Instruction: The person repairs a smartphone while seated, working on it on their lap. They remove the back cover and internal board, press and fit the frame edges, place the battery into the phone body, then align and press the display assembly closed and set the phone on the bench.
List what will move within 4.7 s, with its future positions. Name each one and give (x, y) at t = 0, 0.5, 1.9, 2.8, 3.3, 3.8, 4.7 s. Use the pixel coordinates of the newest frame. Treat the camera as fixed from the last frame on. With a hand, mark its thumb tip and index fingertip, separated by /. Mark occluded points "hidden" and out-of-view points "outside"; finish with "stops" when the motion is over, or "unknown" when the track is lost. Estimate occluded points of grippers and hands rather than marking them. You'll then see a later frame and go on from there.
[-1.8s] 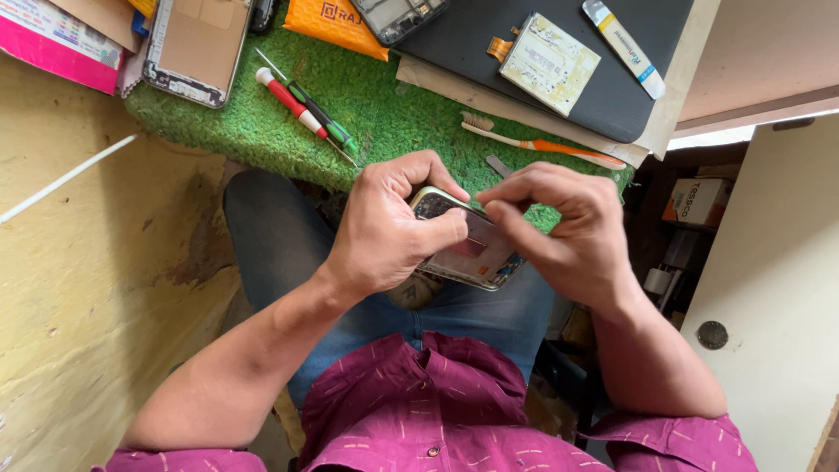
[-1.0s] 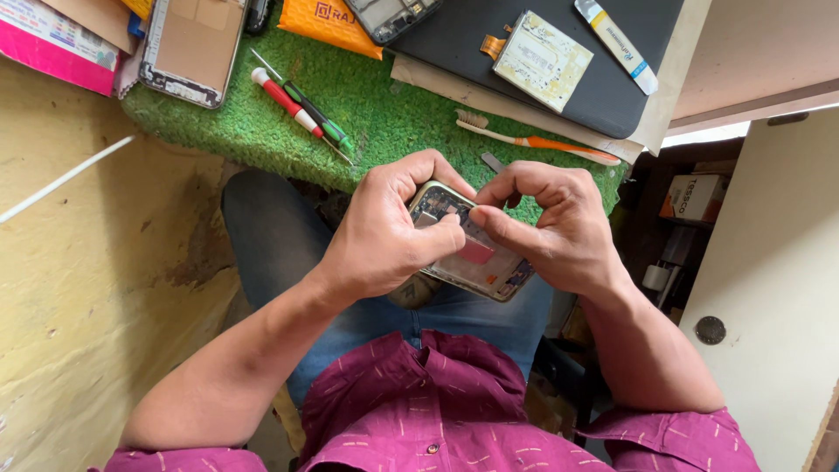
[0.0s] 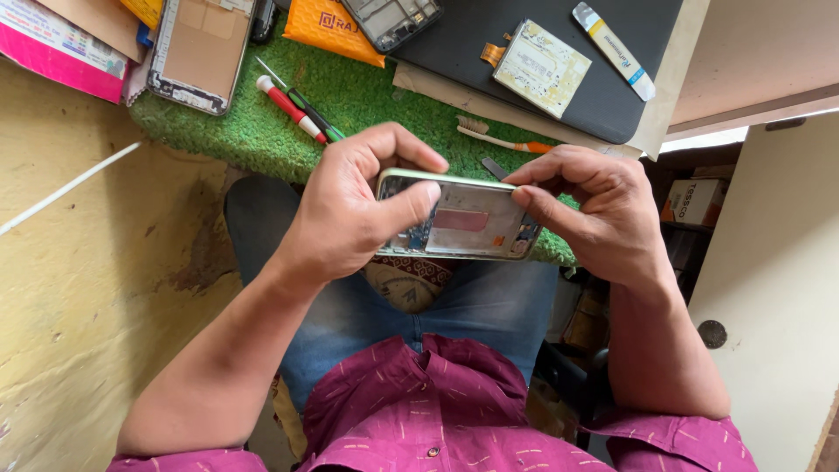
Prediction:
open smartphone body with pale green frame: (458, 218) (475, 234) (488, 253) (487, 261) (483, 261) (472, 273) (473, 277)
left hand: (440, 189)/(444, 167) (467, 207)/(464, 207) (484, 223)/(468, 230) (480, 223)/(464, 242) (481, 230)/(469, 243) (483, 232)/(473, 250) (485, 232)/(473, 249)
right hand: (517, 195)/(514, 183) (514, 219)/(511, 179) (504, 204)/(500, 173) (498, 208)/(499, 183) (512, 223)/(497, 174) (523, 208)/(524, 194) (519, 207)/(528, 201)

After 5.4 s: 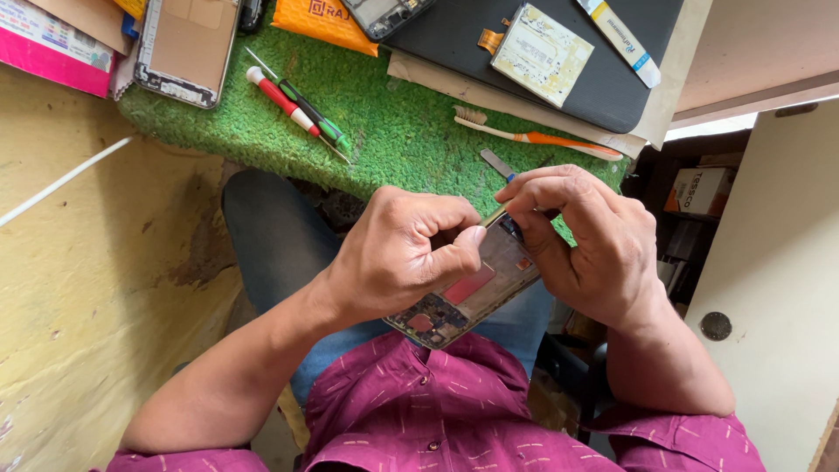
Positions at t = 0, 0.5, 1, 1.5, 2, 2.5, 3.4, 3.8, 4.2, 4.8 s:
open smartphone body with pale green frame: (469, 282) (464, 285) (458, 288) (457, 288) (454, 290) (455, 286) (457, 245) (459, 255) stops
left hand: (481, 235)/(475, 247) (483, 230)/(483, 228) (478, 233)/(466, 248) (472, 241)/(453, 247) (471, 239)/(452, 242) (474, 232)/(450, 244) (473, 247)/(450, 242) (475, 254)/(454, 246) stops
right hand: (512, 203)/(525, 199) (507, 211)/(517, 206) (502, 223)/(510, 216) (508, 218)/(504, 210) (495, 229)/(499, 213) (497, 229)/(499, 211) (499, 240)/(498, 221) (499, 252)/(500, 230) stops

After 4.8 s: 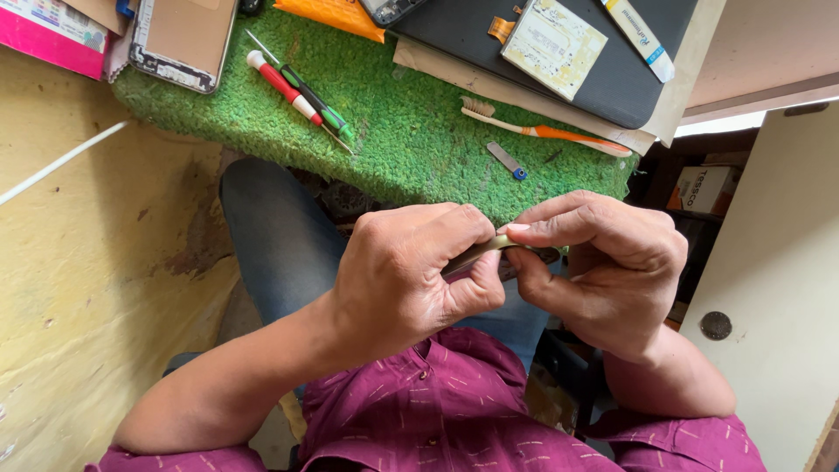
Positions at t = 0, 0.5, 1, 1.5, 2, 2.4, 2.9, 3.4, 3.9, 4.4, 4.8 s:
open smartphone body with pale green frame: (478, 254) (476, 259) (476, 258) (474, 259) (473, 259) (474, 259) (474, 260) (495, 273) (507, 269) (506, 266) (505, 256)
left hand: (499, 257)/(477, 247) (496, 260)/(478, 250) (497, 262)/(480, 250) (492, 261)/(476, 253) (491, 260)/(471, 254) (492, 260)/(469, 254) (492, 263)/(471, 256) (487, 248)/(473, 244) (500, 250)/(495, 241) stops
right hand: (517, 255)/(523, 233) (519, 258)/(521, 237) (516, 263)/(521, 238) (512, 260)/(517, 238) (513, 259)/(514, 238) (513, 262)/(514, 238) (510, 258)/(514, 242) (518, 255)/(521, 227) (528, 253)/(538, 224) (528, 256)/(536, 231) (524, 256)/(531, 231)

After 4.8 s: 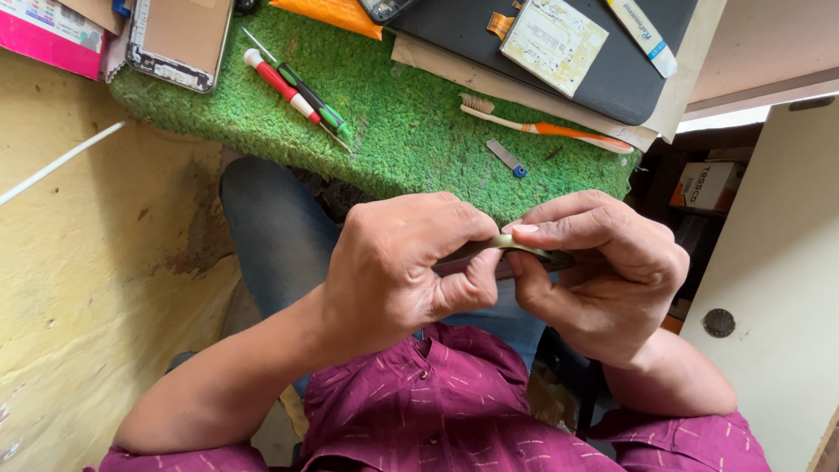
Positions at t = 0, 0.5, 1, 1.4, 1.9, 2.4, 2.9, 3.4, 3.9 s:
open smartphone body with pale green frame: (499, 257) (489, 258) (499, 253) (463, 248) (493, 232) (466, 242) (445, 257) (403, 139) (392, 147)
left hand: (498, 258)/(489, 240) (494, 261)/(489, 246) (495, 247)/(487, 228) (468, 203)/(489, 194) (468, 206)/(493, 185) (462, 213)/(476, 198) (445, 217)/(455, 197) (293, 100)/(449, 80) (282, 105)/(446, 103)
right hand: (520, 257)/(527, 231) (516, 262)/(526, 243) (521, 243)/(529, 231) (533, 189)/(547, 165) (564, 162)/(587, 141) (524, 202)/(510, 156) (492, 203)/(485, 195) (496, 170)/(484, 158) (482, 194)/(473, 171)

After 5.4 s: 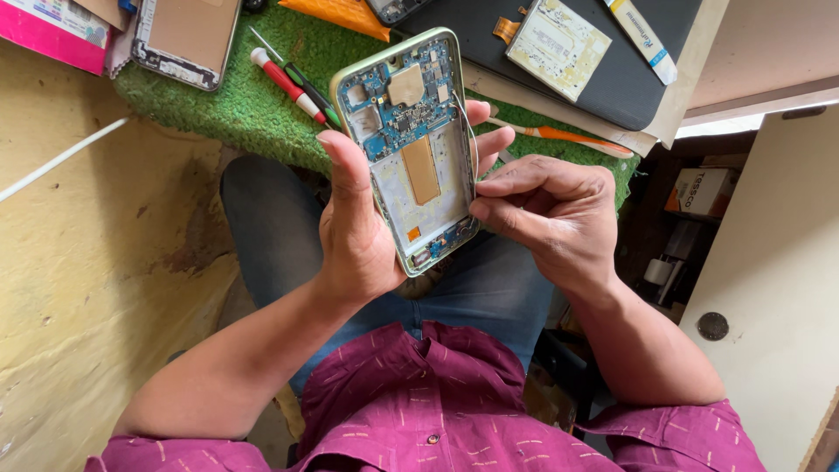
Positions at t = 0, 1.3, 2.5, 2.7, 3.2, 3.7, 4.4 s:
open smartphone body with pale green frame: (412, 155) (441, 173) (439, 162) (431, 154) (435, 149) (440, 146) (409, 141)
white phone battery: (558, 47) (558, 47) (641, 70) (574, 121) (451, 178) (450, 174) (427, 166)
left hand: (317, 143)/(445, 94) (346, 134)/(494, 122) (357, 103)/(495, 121) (347, 120)/(469, 114) (370, 134)/(467, 124) (460, 163)/(445, 102) (427, 156)/(427, 94)
right hand: (479, 211)/(485, 189) (497, 203)/(508, 151) (671, 67)/(674, 60) (619, 146)/(601, 131) (483, 194)/(490, 166) (535, 170)/(530, 152) (491, 181)/(477, 164)

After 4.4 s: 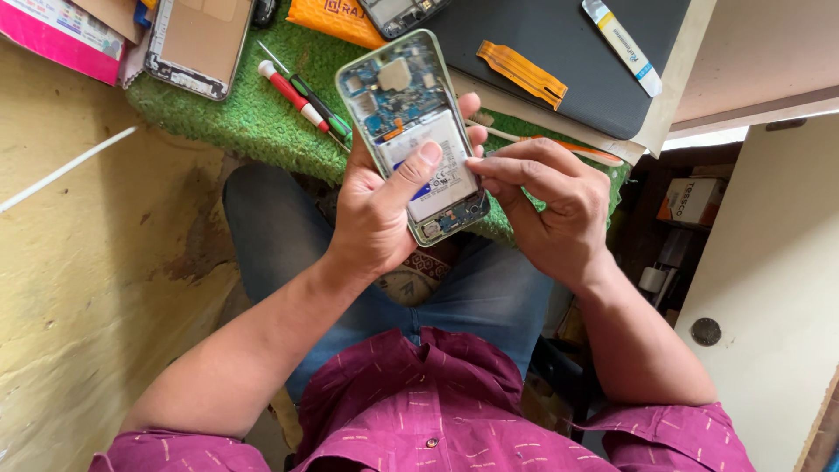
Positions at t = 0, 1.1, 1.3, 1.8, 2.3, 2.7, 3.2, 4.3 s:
open smartphone body with pale green frame: (413, 139) (416, 151) (424, 150) (435, 155) (475, 177) (489, 187) (491, 191) (484, 205)
white phone battery: (427, 165) (428, 177) (437, 177) (437, 184) (458, 200) (463, 208) (466, 213) (463, 219)
orange and black flex cable: (522, 73) (520, 69) (551, 87) (475, 170) (498, 206) hidden hidden (497, 241)
left hand: (429, 152)/(428, 97) (427, 162)/(454, 79) (441, 149)/(454, 82) (462, 164)/(473, 133) (501, 202)/(504, 167) (510, 214)/(518, 142) (509, 223)/(513, 169) (504, 221)/(510, 182)
right hand: (487, 176)/(474, 159) (528, 109)/(533, 73) (570, 98)/(577, 95) (491, 191)/(498, 178) (508, 182)/(516, 149) (515, 194)/(528, 174) (513, 199)/(504, 166) (510, 185)/(496, 160)

